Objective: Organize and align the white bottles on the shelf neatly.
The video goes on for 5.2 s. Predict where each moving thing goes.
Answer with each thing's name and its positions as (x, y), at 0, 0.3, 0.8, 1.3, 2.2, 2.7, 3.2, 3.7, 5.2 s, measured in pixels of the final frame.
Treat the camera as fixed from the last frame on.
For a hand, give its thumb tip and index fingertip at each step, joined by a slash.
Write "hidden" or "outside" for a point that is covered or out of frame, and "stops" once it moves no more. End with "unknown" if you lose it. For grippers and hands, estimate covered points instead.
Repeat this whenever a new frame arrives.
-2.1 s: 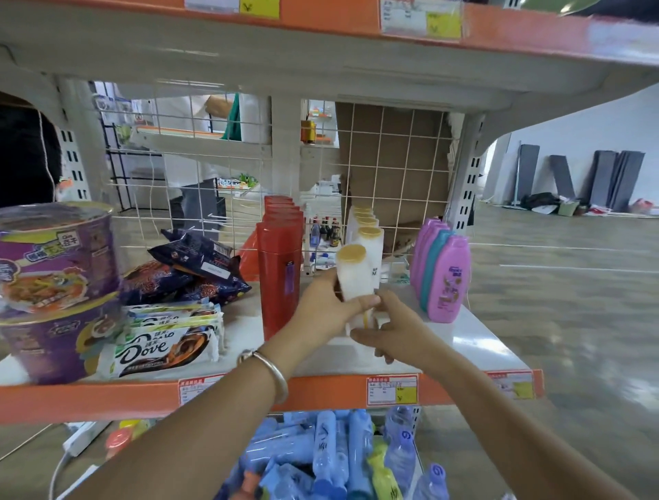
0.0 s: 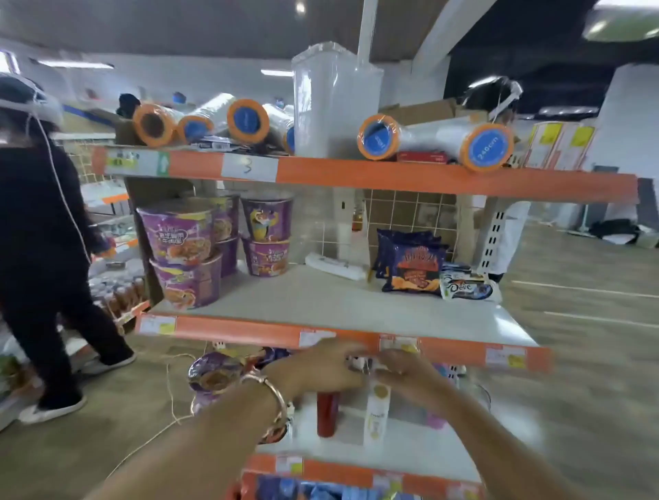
white Pantene bottle with gold cap: (336, 267) (336, 267) (336, 267) (334, 266) (334, 258) (363, 271) (411, 379) (395, 421) (377, 444)
left hand: (358, 367)/(366, 344) (336, 323)/(337, 297) (317, 276)/(322, 266) (314, 259)/(320, 253) (325, 263)/(330, 254) (341, 278)/(340, 263) (357, 346)/(364, 323) (350, 392)/(353, 386) (369, 484)/(377, 456)
right hand: (372, 379)/(363, 375) (370, 330)/(370, 317) (356, 293)/(363, 282) (349, 283)/(363, 262) (342, 249)/(347, 233) (368, 252)/(371, 237) (413, 355)/(409, 330) (398, 411)/(393, 382) (373, 446)/(373, 439)

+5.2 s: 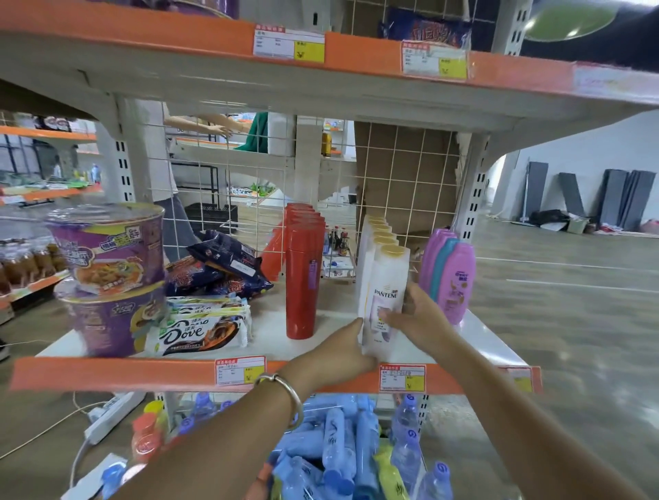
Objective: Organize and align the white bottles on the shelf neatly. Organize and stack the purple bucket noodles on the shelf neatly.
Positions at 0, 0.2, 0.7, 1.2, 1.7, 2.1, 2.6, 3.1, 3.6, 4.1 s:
purple noodle bucket with noodle picture: (109, 247) (109, 247) (109, 247) (109, 247) (109, 247) (109, 247) (125, 250) (125, 250) (135, 243) (204, 237)
purple noodle bucket with cartoon figure: (113, 320) (113, 320) (113, 320) (113, 320) (113, 320) (113, 320) (122, 318) (120, 317) (120, 313) (2, 309)
left hand: (380, 358)/(386, 324) (376, 365)/(383, 327) (314, 395)/(328, 355) (169, 361)/(177, 333) (67, 316)/(78, 329) (74, 291)/(93, 310) (91, 289)/(72, 290) (148, 331)/(87, 284) (146, 321)/(95, 285) (41, 317)/outside
right hand: (378, 312)/(379, 298) (380, 321)/(383, 310) (383, 328)/(377, 315) (364, 340)/(384, 308) (167, 242)/(164, 253) (125, 216)/(125, 240) (103, 260)/(165, 224) (94, 281)/(145, 216) (111, 271)/(151, 216) (156, 277)/(206, 213)

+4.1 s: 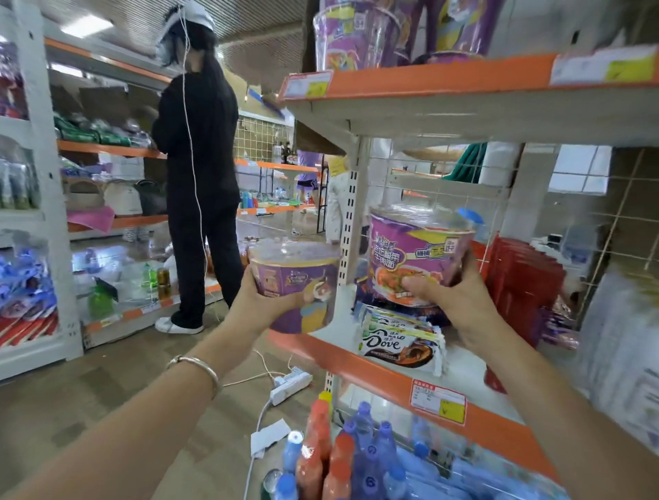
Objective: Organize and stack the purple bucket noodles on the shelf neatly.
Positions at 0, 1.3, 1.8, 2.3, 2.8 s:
purple noodle bucket with noodle picture: (416, 258) outside outside outside outside
purple noodle bucket with cartoon figure: (293, 286) outside outside outside (451, 9)

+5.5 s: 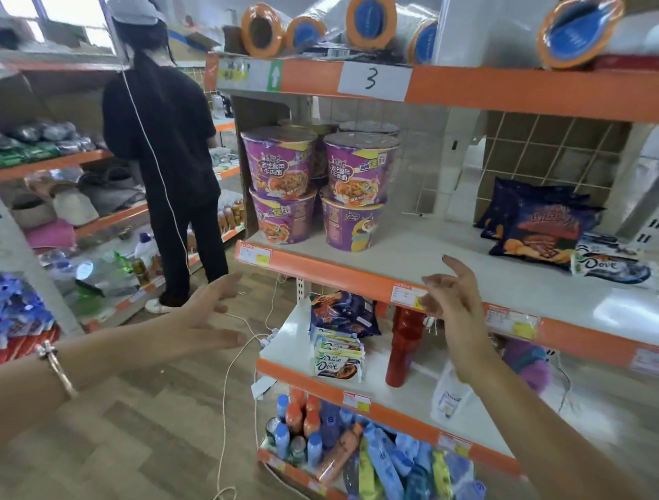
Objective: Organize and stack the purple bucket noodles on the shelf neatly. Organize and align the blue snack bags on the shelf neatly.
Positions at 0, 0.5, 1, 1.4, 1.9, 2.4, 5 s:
blue snack bag: (332, 309) (332, 309) (332, 309) (332, 309) (332, 312) (330, 316) (299, 333)
blue snack bag: (358, 311) (358, 311) (358, 311) (348, 310) (348, 308) hidden (344, 348)
right hand: (428, 282)/(434, 259) (314, 317)/(311, 317) (338, 317)/(342, 322) (350, 325)/(366, 306) (347, 319)/(363, 302) (332, 323)/(329, 321) (355, 330)/(341, 319)

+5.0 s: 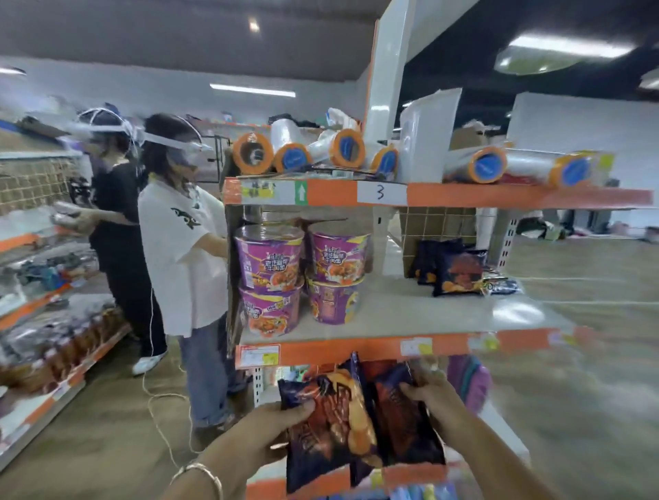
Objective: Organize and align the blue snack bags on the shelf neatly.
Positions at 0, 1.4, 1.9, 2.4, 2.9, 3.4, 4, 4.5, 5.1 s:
blue snack bag: (327, 425) (450, 306) (423, 289) (444, 295) (454, 289) (471, 294) (468, 297) (474, 290) (477, 290)
blue snack bag: (404, 414) (546, 291) (488, 280) (467, 272) (451, 272) stops
left hand: (317, 408)/(314, 410) (459, 295)/(455, 300) (433, 276)/(423, 279) (453, 281)/(443, 282) (458, 288)/(456, 286) (486, 305)/(485, 317) (467, 315)/(465, 319) (458, 329)/(459, 327) (371, 441)/(373, 433)
right hand: (402, 394)/(394, 387) (540, 263)/(529, 261) (480, 261)/(466, 260) (466, 258)/(449, 240) (492, 240)/(486, 246) (476, 268)/(464, 259) (473, 271)/(463, 248) (482, 298)/(473, 275) (476, 400)/(467, 370)

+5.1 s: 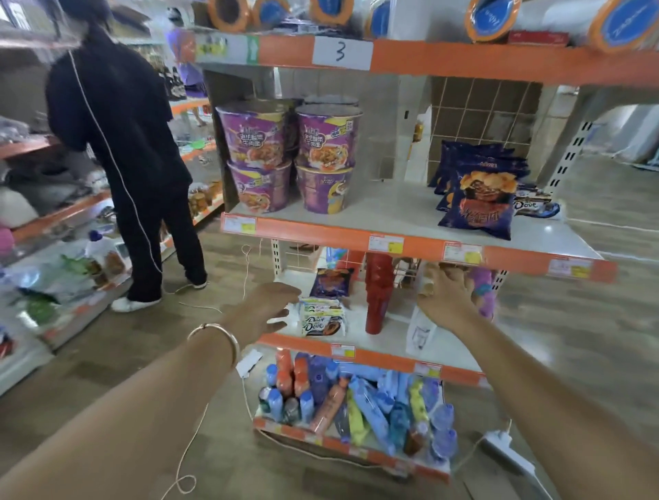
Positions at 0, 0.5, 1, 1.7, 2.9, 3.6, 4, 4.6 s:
blue snack bag: (332, 282) (332, 282) (332, 282) (332, 282) (320, 273) (321, 305) (422, 235) (496, 195)
left hand: (297, 298)/(303, 294) (263, 268)/(265, 270) (299, 302)/(288, 286) (299, 303)/(290, 288) (284, 288)/(275, 277) (308, 275)/(320, 257) (423, 225)/(423, 220) (498, 188)/(487, 190)
right hand: (418, 296)/(426, 272) (339, 287)/(340, 295) (331, 291)/(343, 295) (343, 290)/(347, 294) (338, 275)/(335, 271) (353, 257)/(342, 262) (448, 178)/(451, 166) (525, 199)/(526, 208)

